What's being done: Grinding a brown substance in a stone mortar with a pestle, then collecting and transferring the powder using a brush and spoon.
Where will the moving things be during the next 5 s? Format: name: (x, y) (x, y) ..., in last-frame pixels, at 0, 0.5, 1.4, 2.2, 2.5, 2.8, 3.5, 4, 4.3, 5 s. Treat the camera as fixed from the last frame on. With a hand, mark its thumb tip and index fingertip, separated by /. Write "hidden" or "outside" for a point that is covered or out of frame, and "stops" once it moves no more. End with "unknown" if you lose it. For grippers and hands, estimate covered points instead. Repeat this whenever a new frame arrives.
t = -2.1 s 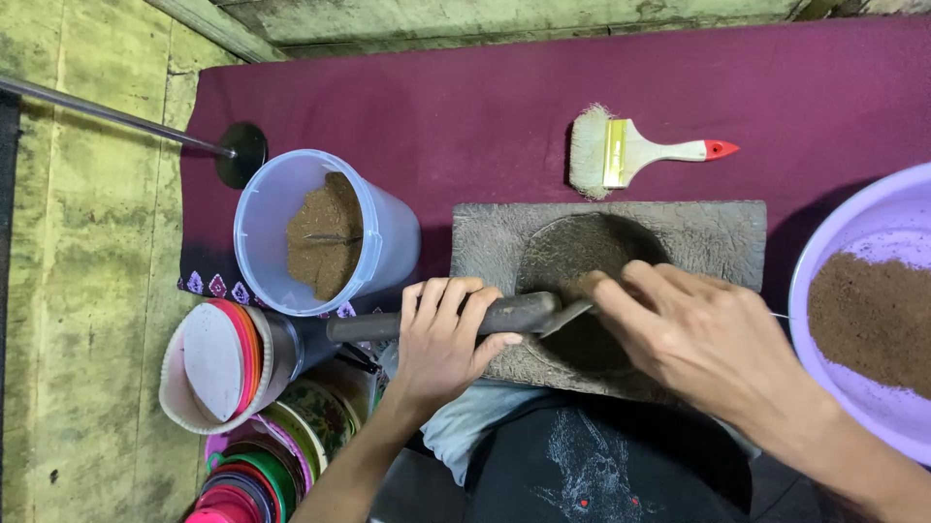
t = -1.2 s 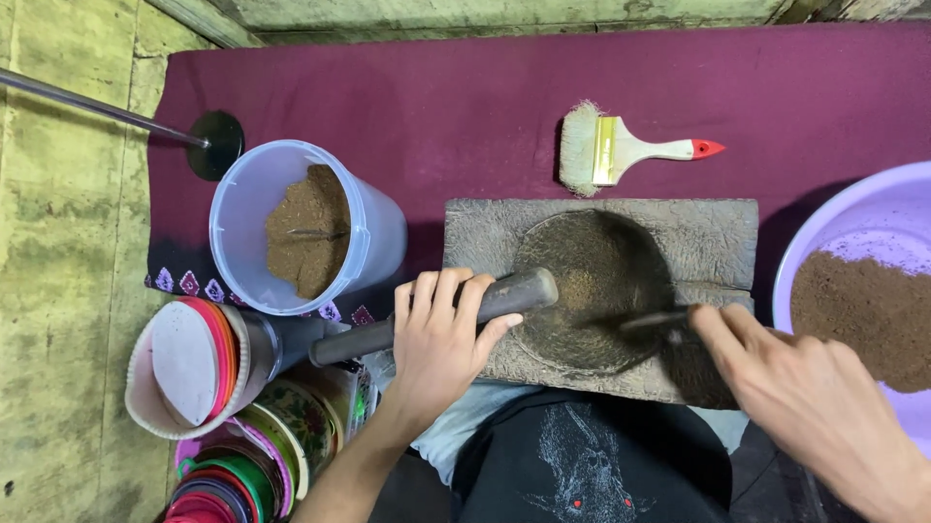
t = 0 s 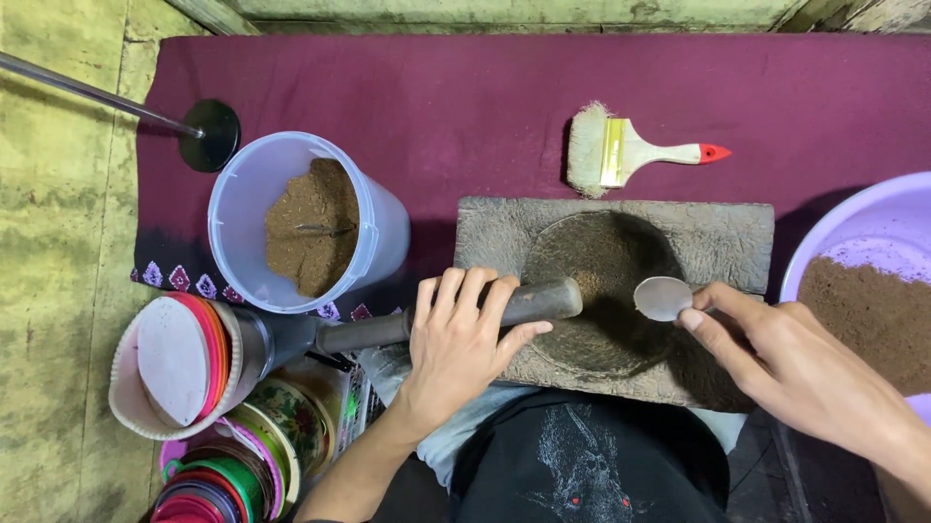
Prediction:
dark cylindrical pestle: (451, 318) (461, 310) (463, 289) (462, 285) (462, 286) (461, 287) (459, 290) stops
metal spoon: (695, 305) (644, 278) (606, 257) (618, 278) (622, 274) (626, 278) (629, 277) (624, 279) (627, 270) (622, 266)
left hand: (551, 326)/(510, 284) (503, 342)/(495, 290) (528, 294)/(508, 262) (525, 281)/(503, 265) (529, 282)/(501, 266) (534, 285)/(500, 269) stops
right hand: (693, 323)/(693, 335) (649, 294)/(640, 288) (611, 270)/(621, 264) (653, 274)/(628, 267) (649, 280)/(630, 268) (641, 269)/(635, 262) (644, 276)/(635, 265) (637, 271)/(632, 267) (636, 264)/(649, 277) (638, 267)/(647, 262)

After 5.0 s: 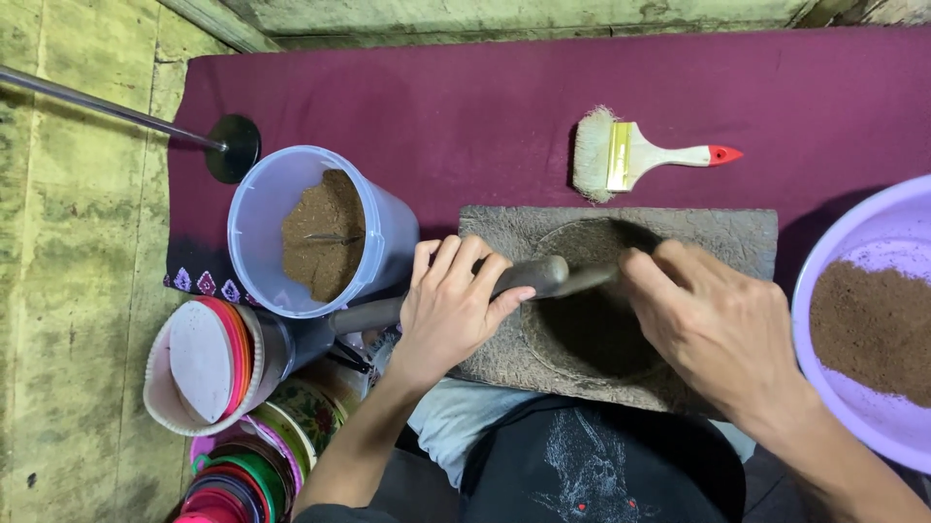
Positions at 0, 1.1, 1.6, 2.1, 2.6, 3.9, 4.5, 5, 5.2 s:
metal spoon: (617, 272) (627, 286) (613, 279) (615, 252) (619, 267) (593, 278) (607, 283) (585, 260) (598, 290)
left hand: (531, 295)/(497, 277) (540, 300)/(499, 278) (545, 313)/(503, 283) (545, 312)/(506, 279) (546, 315)/(508, 277) (521, 321)/(500, 280) (521, 319)/(498, 280) (525, 328)/(502, 282) (531, 333)/(505, 281)
right hand: (634, 273)/(642, 268) (636, 288)/(652, 293) (616, 285)/(636, 285) (624, 264)/(635, 253) (622, 273)/(637, 256) (633, 281)/(597, 265) (623, 279)/(610, 270) (597, 269)/(609, 268) (604, 298)/(615, 292)

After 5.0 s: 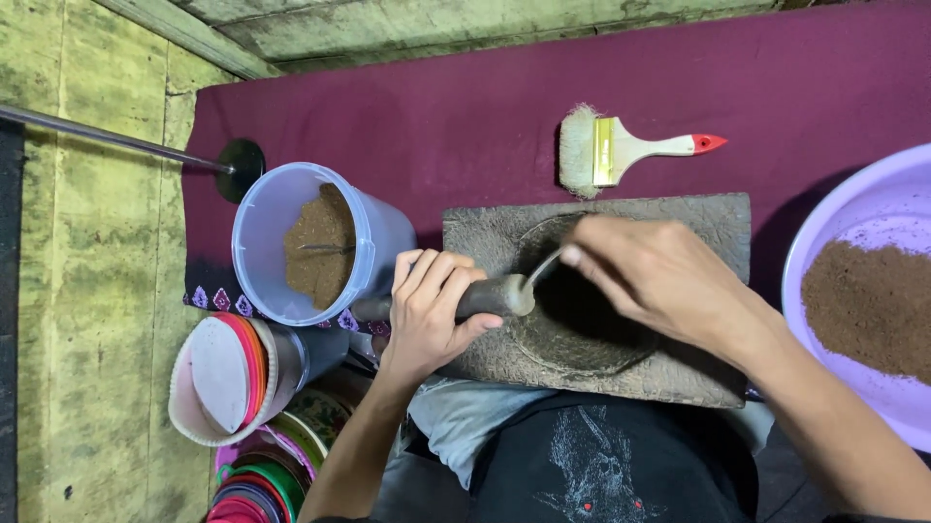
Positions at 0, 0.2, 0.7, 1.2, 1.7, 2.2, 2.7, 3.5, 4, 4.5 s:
dark cylindrical pestle: (442, 301) (442, 302) (438, 315) (436, 318) (437, 319) (433, 317) (461, 302) (463, 289) (464, 273) (462, 272)
metal spoon: (556, 256) (572, 284) (575, 271) (569, 280) (577, 309) (627, 280) (688, 254) (698, 246) (681, 252) (671, 262)
left hand: (499, 325)/(482, 283) (506, 329)/(484, 281) (530, 330)/(497, 289) (534, 338)/(508, 291) (533, 335)/(508, 290) (534, 326)/(507, 283) (560, 320)/(537, 281) (543, 311)/(512, 272) (528, 311)/(496, 260) (533, 316)/(502, 259)
right hand: (567, 264)/(581, 263) (576, 291)/(589, 286) (582, 287)/(577, 265) (575, 296)/(604, 286) (589, 315)/(606, 300) (628, 297)/(620, 267) (681, 267)/(668, 260) (689, 260)/(681, 261) (676, 263)/(662, 262) (667, 278)/(651, 274)

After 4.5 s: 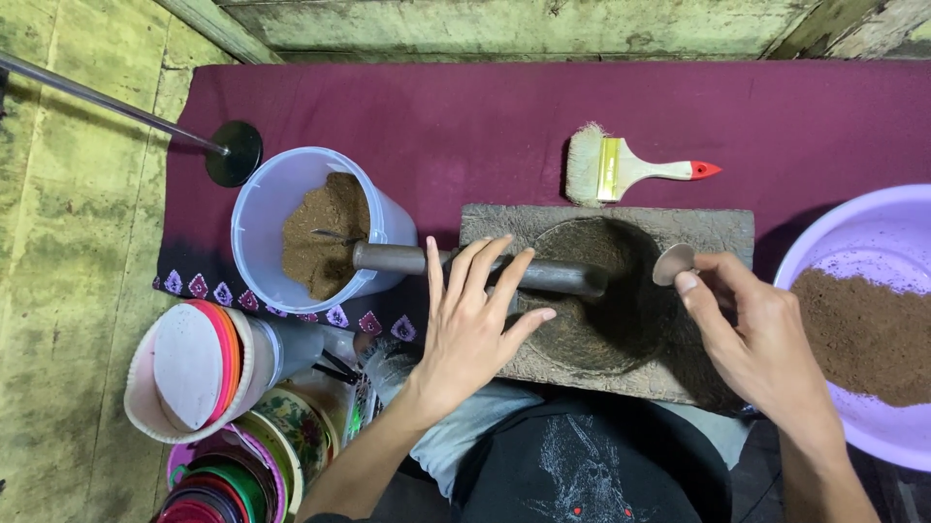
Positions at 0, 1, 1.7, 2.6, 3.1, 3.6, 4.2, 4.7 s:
metal spoon: (688, 267) (615, 305) (540, 269) (545, 230) (539, 322) (519, 345) (515, 340) (510, 339)
wide paintbrush with red-tipped handle: (631, 169) (631, 169) (631, 169) (646, 146) (668, 223) (700, 333) (810, 302) (765, 344)
left hand: (554, 311)/(528, 254) (557, 352)/(559, 364) (479, 285)/(488, 308) (486, 234)/(501, 260) (512, 340)/(496, 372) (498, 372)/(479, 402) (472, 395)/(467, 370) (463, 389)/(460, 362)
right hand: (686, 282)/(667, 278) (624, 295)/(629, 337) (796, 185)/(802, 166) (705, 158)/(708, 139) unknown

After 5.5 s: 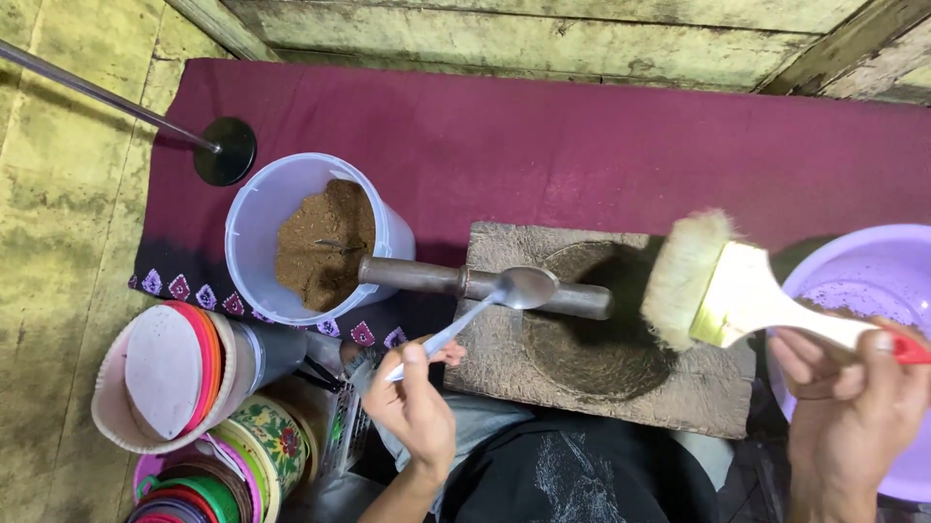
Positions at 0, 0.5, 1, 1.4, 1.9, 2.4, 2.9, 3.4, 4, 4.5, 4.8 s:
metal spoon: (480, 309) (511, 312) (589, 311) (611, 338) outside (898, 474) (890, 464) (896, 419) stops
wide paintbrush with red-tipped handle: (768, 304) (711, 325) (707, 321) (707, 321) (707, 321) (707, 321) (707, 321) (707, 321) (710, 326) (782, 341) (783, 332)
left hand: (412, 347)/(441, 351) (443, 335)/(469, 339) (546, 334)/(546, 337) (591, 351)/(589, 327) (742, 399)/(725, 380) (890, 482)/(845, 412) (873, 468)/(816, 374) outside/(884, 500) (488, 332)/(463, 304) (515, 308)/(466, 268) (511, 298)/(463, 260)
right hand: (879, 330)/(873, 319) (806, 336)/(812, 323) (746, 361)/(754, 343) (672, 361)/(654, 332) outside outside outside outside (812, 328)/(809, 323) (916, 371)/(886, 350) (899, 377)/(876, 358)

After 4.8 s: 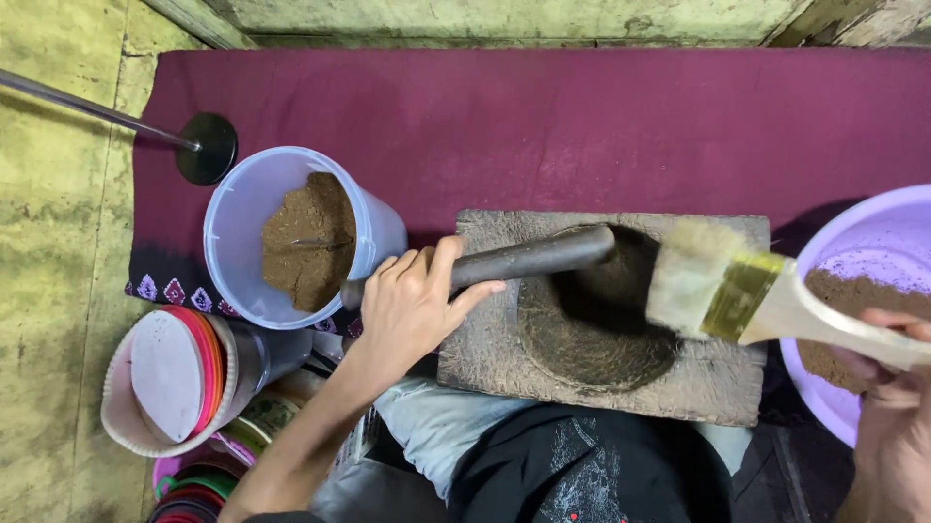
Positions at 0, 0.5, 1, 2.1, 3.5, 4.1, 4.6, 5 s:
wide paintbrush with red-tipped handle: (800, 308) (622, 303) (614, 289) (663, 306) (648, 329) (738, 335) (853, 337) (826, 293)
right hand: (928, 351)/(902, 331) (648, 317)/(649, 296) (625, 311)/(632, 293) (672, 344)/(673, 307) (638, 379)/(657, 364) (780, 392)/(765, 372) outside/(897, 414) outside/(903, 314)

